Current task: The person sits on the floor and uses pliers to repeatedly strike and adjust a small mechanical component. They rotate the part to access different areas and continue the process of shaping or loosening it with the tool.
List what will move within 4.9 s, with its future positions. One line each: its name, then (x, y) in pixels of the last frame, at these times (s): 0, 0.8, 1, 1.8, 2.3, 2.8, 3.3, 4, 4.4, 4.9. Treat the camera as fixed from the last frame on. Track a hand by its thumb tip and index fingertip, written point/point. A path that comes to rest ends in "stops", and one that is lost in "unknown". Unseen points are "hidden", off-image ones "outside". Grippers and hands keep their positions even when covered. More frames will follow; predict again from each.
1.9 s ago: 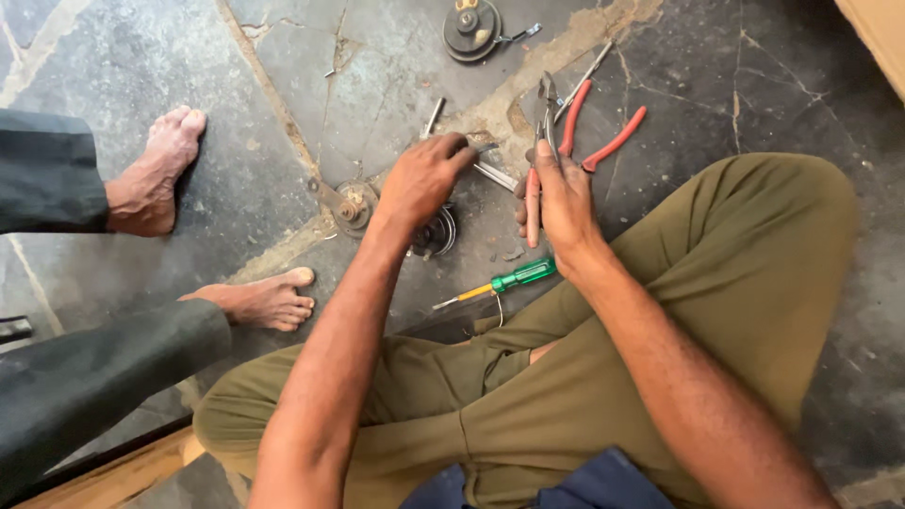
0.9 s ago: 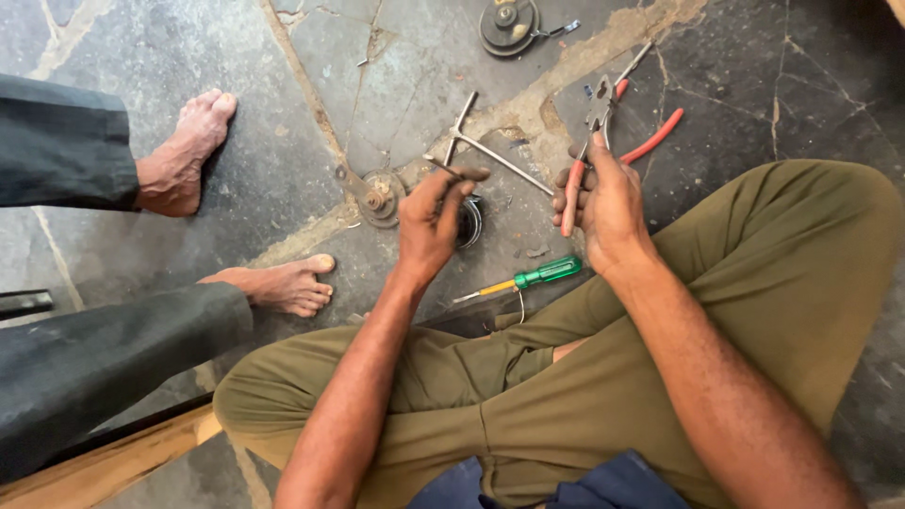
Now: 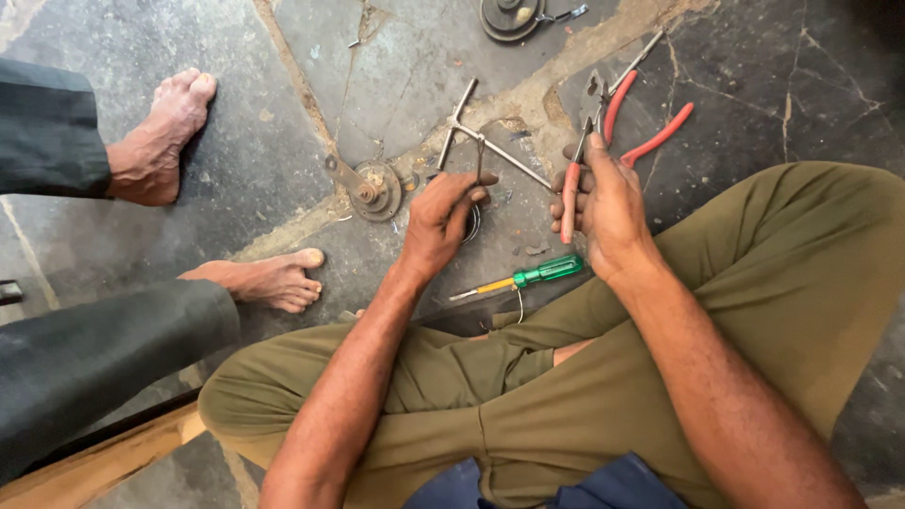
steel pliers with one red handle: (584, 147) (671, 158) (537, 141) (524, 164) (548, 115) (550, 144) (531, 157) stops
thin metal rod: (479, 163) (498, 172) (488, 164) (482, 175) (472, 164) (487, 184) (503, 205) (554, 196) (553, 201) (557, 204)
round black horn component: (470, 221) (470, 221) (470, 221) (470, 221) (470, 221) (470, 221) (470, 221) (441, 196) (431, 201) (425, 195)
left hand: (481, 194)/(489, 178) (478, 200)/(485, 188) (473, 198)/(480, 182) (461, 199)/(474, 178) (460, 197)/(467, 182) (452, 184)/(454, 176) (504, 236)/(507, 214) (474, 230)/(423, 177) (473, 235)/(416, 180) (471, 227)/(412, 182)
right hand: (599, 136)/(571, 159) (605, 199)/(645, 121) (587, 217)/(584, 126) (565, 228)/(542, 135) (575, 200)/(600, 117) (552, 182)/(572, 109) (505, 226)/(505, 198) (522, 182)/(525, 175) stops

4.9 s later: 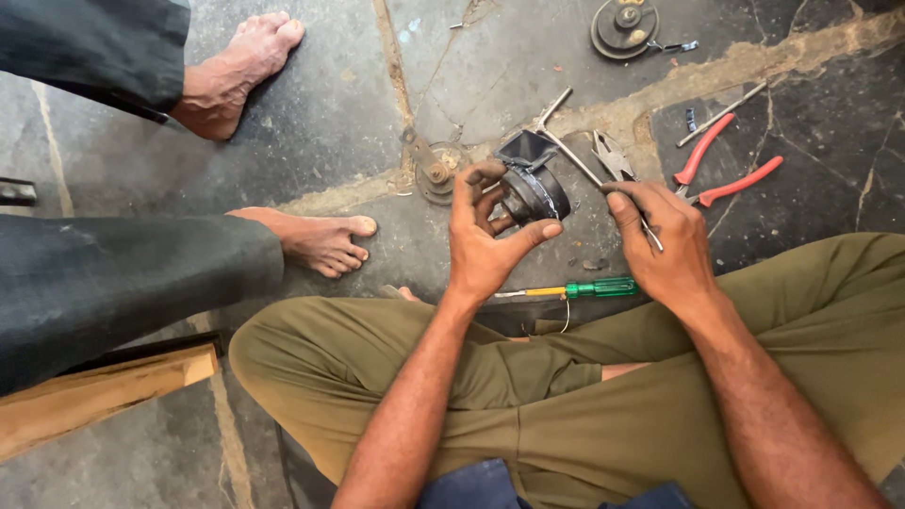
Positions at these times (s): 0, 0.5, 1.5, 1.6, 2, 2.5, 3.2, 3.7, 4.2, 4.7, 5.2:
steel pliers with one red handle: (618, 167) (618, 167) (618, 167) (618, 167) (618, 167) (618, 167) (618, 167) (627, 175) (624, 175) (626, 185) (594, 218)
thin metal rod: (643, 226) (621, 234) (628, 231) (626, 232) (617, 228) (638, 212) (473, 185) (493, 182) (494, 190) (522, 206) (543, 207)
round black horn component: (530, 187) (538, 196) (557, 194) (555, 194) (551, 196) (536, 210) (540, 219) stops
left hand: (553, 230)/(500, 172) (565, 226)/(512, 174) (577, 232)/(535, 173) (576, 231)/(531, 173) (566, 227)/(526, 168) (555, 236)/(516, 183) (503, 194)/(507, 173) (516, 189)/(520, 176) (522, 192)/(523, 177) (527, 200)/(536, 179) (532, 204)/(541, 177)
right hand: (614, 197)/(611, 188) (590, 219)/(581, 201) (596, 217)/(590, 198) (596, 218)/(589, 197) (592, 219)/(586, 200) (613, 210)/(639, 149) (607, 230)/(636, 168) (635, 239)/(649, 178) (628, 241)/(648, 180) (619, 233)/(645, 187) (604, 268)/(610, 189)

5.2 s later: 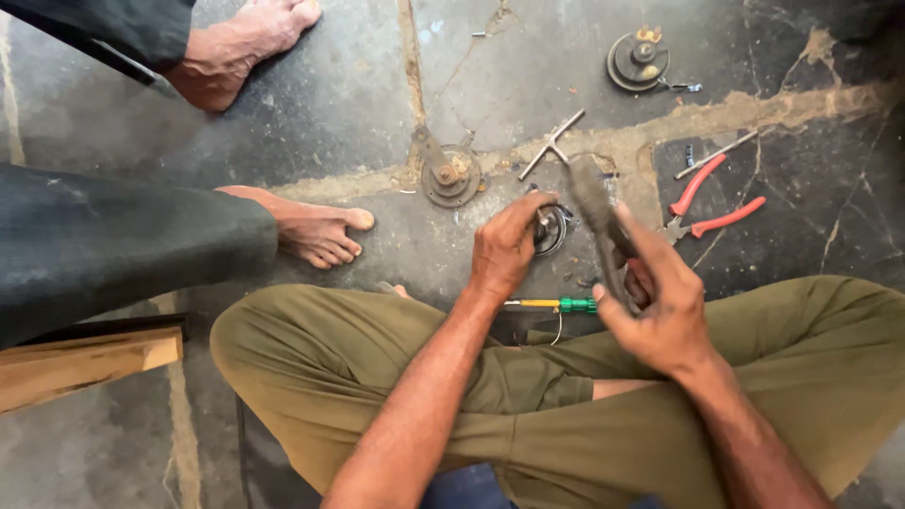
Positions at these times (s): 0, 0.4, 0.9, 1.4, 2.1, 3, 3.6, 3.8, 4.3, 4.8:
steel pliers with one red handle: (608, 233) (564, 238) (560, 246) (557, 268) (556, 257) (547, 246) (619, 185) (619, 196) stops
thin metal rod: (542, 219) hidden hidden hidden hidden hidden hidden hidden (565, 163) (534, 182)
left hand: (530, 215)/(545, 190) (529, 211)/(531, 203) (527, 212)/(537, 198) (531, 217)/(542, 192) (528, 211)/(537, 203) (524, 206)/(531, 198) (541, 212)/(528, 184) (563, 230)/(510, 176) (566, 233)/(519, 179) (576, 238)/(522, 174)
right hand: (604, 283)/(626, 208) (596, 296)/(571, 214) (618, 295)/(579, 232) (601, 293)/(563, 246) (608, 288)/(567, 231) (606, 292)/(554, 226) (620, 227)/(624, 157) (575, 231)/(610, 159) (612, 88)/(604, 104) (667, 163)/(665, 164)

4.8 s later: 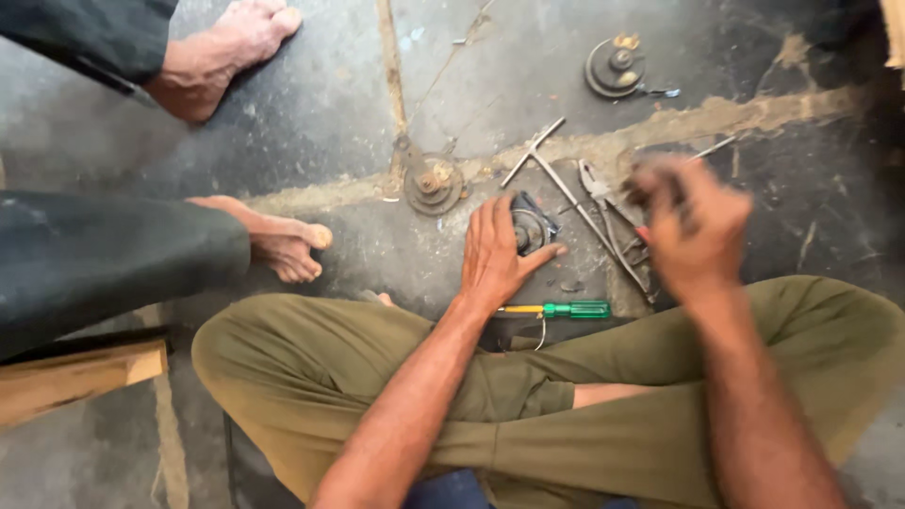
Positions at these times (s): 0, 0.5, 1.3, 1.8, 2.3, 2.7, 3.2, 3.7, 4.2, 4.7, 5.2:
steel pliers with one red handle: (611, 212) (611, 212) (611, 217) (564, 278) (551, 268) (551, 284) (572, 274) (622, 204) (615, 183) (615, 183) (626, 221)
thin metal rod: (523, 195) (495, 212) (512, 219) hidden hidden hidden hidden (507, 220) (587, 212) (553, 227) (519, 243)
round black horn component: (529, 228) (536, 244) (536, 244) (536, 244) (536, 244) (536, 244) (536, 244) (536, 244) (528, 238) (543, 268) (533, 229)
left hand: (563, 250)/(510, 186) (517, 225)/(524, 212) (520, 223)/(532, 208) (526, 226)/(531, 216) (528, 232)/(541, 217) (524, 234)/(533, 227) (525, 230)/(530, 224) (529, 224)/(526, 212) (544, 260)/(519, 205) (549, 294)/(552, 250) (541, 253)/(547, 240)
right hand: (652, 179)/(649, 180) (607, 225)/(648, 171) (613, 253)/(643, 217) (607, 294)/(571, 269) (629, 324)/(549, 266) (627, 336)/(536, 262) (640, 317)/(599, 282) (599, 239)/(633, 178) (631, 180)/(609, 191) (579, 298)/(576, 284) (609, 275)/(651, 218)

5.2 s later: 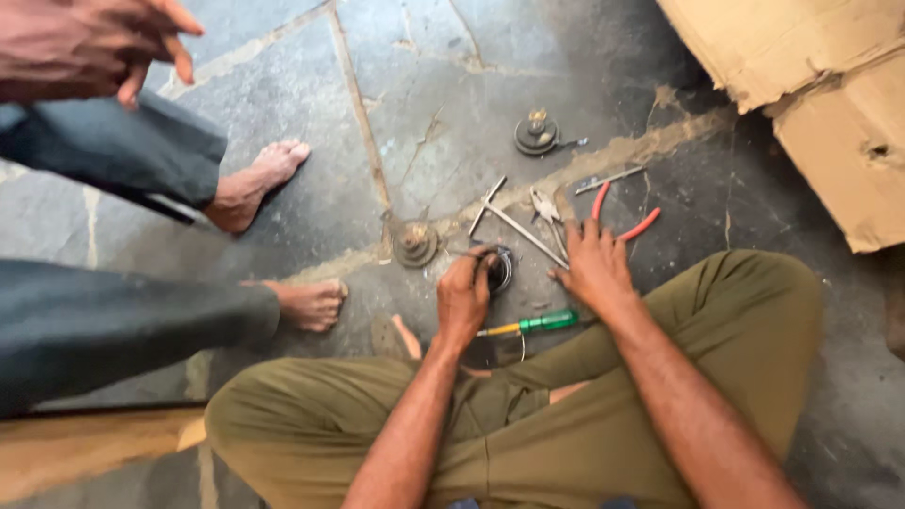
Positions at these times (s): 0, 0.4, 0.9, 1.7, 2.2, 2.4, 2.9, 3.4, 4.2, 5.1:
steel pliers with one red handle: (554, 223) (550, 213) (546, 221) (488, 242) (496, 242) (484, 254) (485, 260) (528, 242) (552, 214) (547, 191)
thin metal rod: (467, 253) (465, 234) (481, 240) (495, 240) (503, 239) (506, 239) hidden hidden hidden (525, 218)
round black horn component: (498, 269) (498, 269) (498, 269) (498, 269) (498, 269) (498, 269) (498, 269) (498, 269) hidden (477, 232)
left hand: (485, 258)/(488, 247) (480, 246)/(481, 235) (476, 247)/(484, 232) (485, 247)/(494, 227) (488, 248)/(497, 234) (487, 250)/(495, 237) (488, 249)/(497, 233) (486, 254)/(492, 242) (505, 263)/(499, 261) (494, 260)/(469, 226)
right hand: (556, 271)/(572, 217) (560, 264)/(564, 210) (570, 273)/(573, 226) (541, 265)/(503, 213) (555, 281)/(512, 235) (524, 281)/(473, 225) (543, 293)/(495, 236) (566, 284)/(549, 227) (535, 258)/(543, 209) (536, 200)/(527, 213)

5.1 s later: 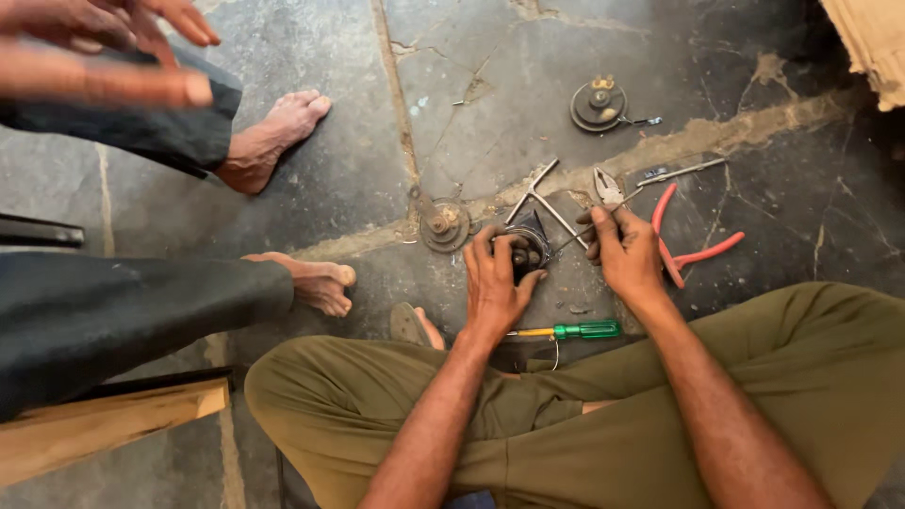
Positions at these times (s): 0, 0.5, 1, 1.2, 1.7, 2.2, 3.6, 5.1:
steel pliers with one red handle: (618, 205) (618, 205) (618, 205) (618, 205) (602, 212) (604, 231) (552, 225) (626, 231)
thin metal rod: (583, 232) (600, 229) (581, 250) (560, 257) (550, 230) (542, 204) (557, 214) (571, 226)
left hand: (541, 276)/(517, 238) (546, 274)/(523, 240) (544, 280)/(532, 244) (542, 281)/(542, 256) (525, 245)/(518, 237) (534, 240)/(528, 230) (530, 253)/(533, 236) (533, 281)/(523, 228)
right hand: (599, 213)/(586, 225) (622, 203)/(602, 220) (590, 232)/(592, 234) (545, 265)/(550, 258) (598, 271)/(619, 200) (609, 253)/(604, 219) (587, 266)/(562, 206) (545, 270)/(554, 255)

